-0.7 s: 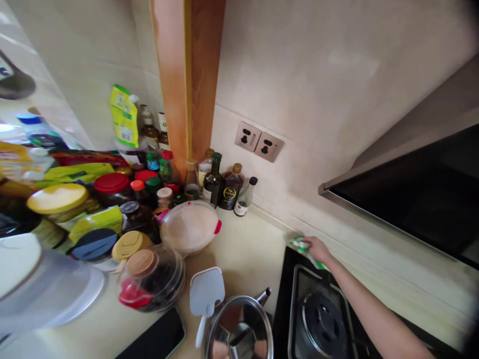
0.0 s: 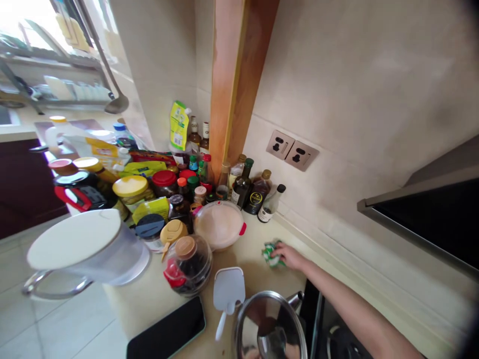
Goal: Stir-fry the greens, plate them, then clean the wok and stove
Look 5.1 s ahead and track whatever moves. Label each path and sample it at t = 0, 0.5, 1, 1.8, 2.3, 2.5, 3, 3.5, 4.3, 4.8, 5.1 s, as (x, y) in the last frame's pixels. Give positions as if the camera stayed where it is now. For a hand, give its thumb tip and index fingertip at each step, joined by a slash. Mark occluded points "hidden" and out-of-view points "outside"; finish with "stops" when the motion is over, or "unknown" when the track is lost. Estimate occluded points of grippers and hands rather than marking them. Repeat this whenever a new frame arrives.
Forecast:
green and white striped cloth: (272, 254) (283, 309) (272, 305) (257, 298) (248, 284) (239, 299) (293, 312) outside outside outside outside
small steel pot with lid: hidden (280, 255) (262, 239) stops
small white container with spoon: (229, 290) (229, 290) (229, 290) (238, 281) (227, 265) stops
black smartphone: (168, 331) (168, 331) (168, 331) (168, 331) (168, 331) (179, 329) (180, 327) (165, 331) stops
right hand: (277, 259)/(269, 257) (287, 323)/(275, 323) unknown

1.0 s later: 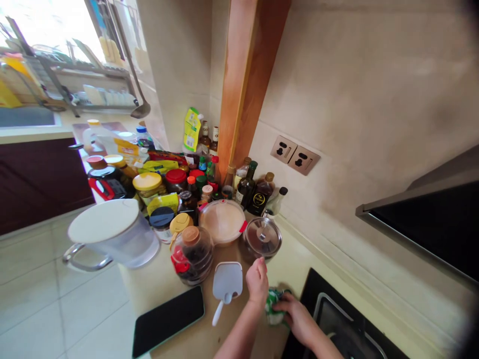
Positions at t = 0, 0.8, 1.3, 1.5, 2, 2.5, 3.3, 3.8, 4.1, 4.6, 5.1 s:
green and white striped cloth: (268, 302) (254, 295) (246, 280) (236, 294) (288, 312) (263, 356) outside outside outside outside outside
small white container with spoon: (228, 281) (236, 276) (227, 260) stops
black smartphone: (169, 320) (169, 320) (169, 320) (180, 315) (181, 313) (169, 313) stops
left hand: (260, 258)/(264, 272) (225, 304)/(242, 269) (208, 310)/(210, 300) (163, 341)/(173, 307) (163, 332)/(178, 296) outside outside outside outside outside outside

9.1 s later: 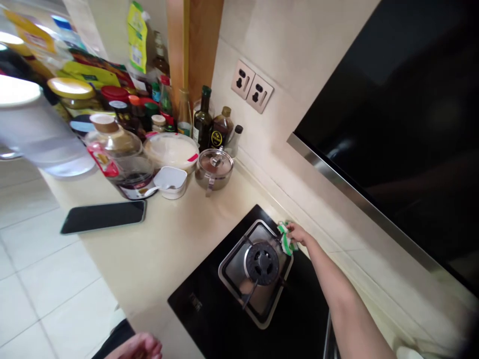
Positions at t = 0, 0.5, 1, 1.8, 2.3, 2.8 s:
green and white striped cloth: (285, 238) (268, 220) (235, 220) (174, 302) (207, 333) outside
right hand: (287, 238)/(285, 231) (265, 217)/(263, 214) (239, 227)/(236, 228) (187, 309)/(180, 309) (214, 333)/(219, 310) outside/(170, 341)

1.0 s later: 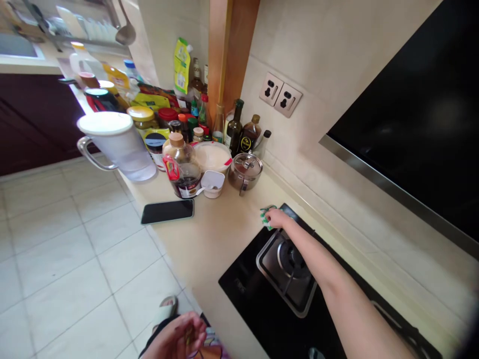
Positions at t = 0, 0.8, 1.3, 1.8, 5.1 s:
green and white striped cloth: (267, 216) (227, 281) (254, 311) (222, 327) outside
left hand: (192, 320)/(197, 323) (194, 316)/(197, 320) (201, 318)/(206, 328) (200, 318)/(204, 323) unknown
right hand: (271, 223)/(268, 224) (238, 288)/(233, 287) (260, 312)/(261, 294) (228, 334)/(226, 312) outside

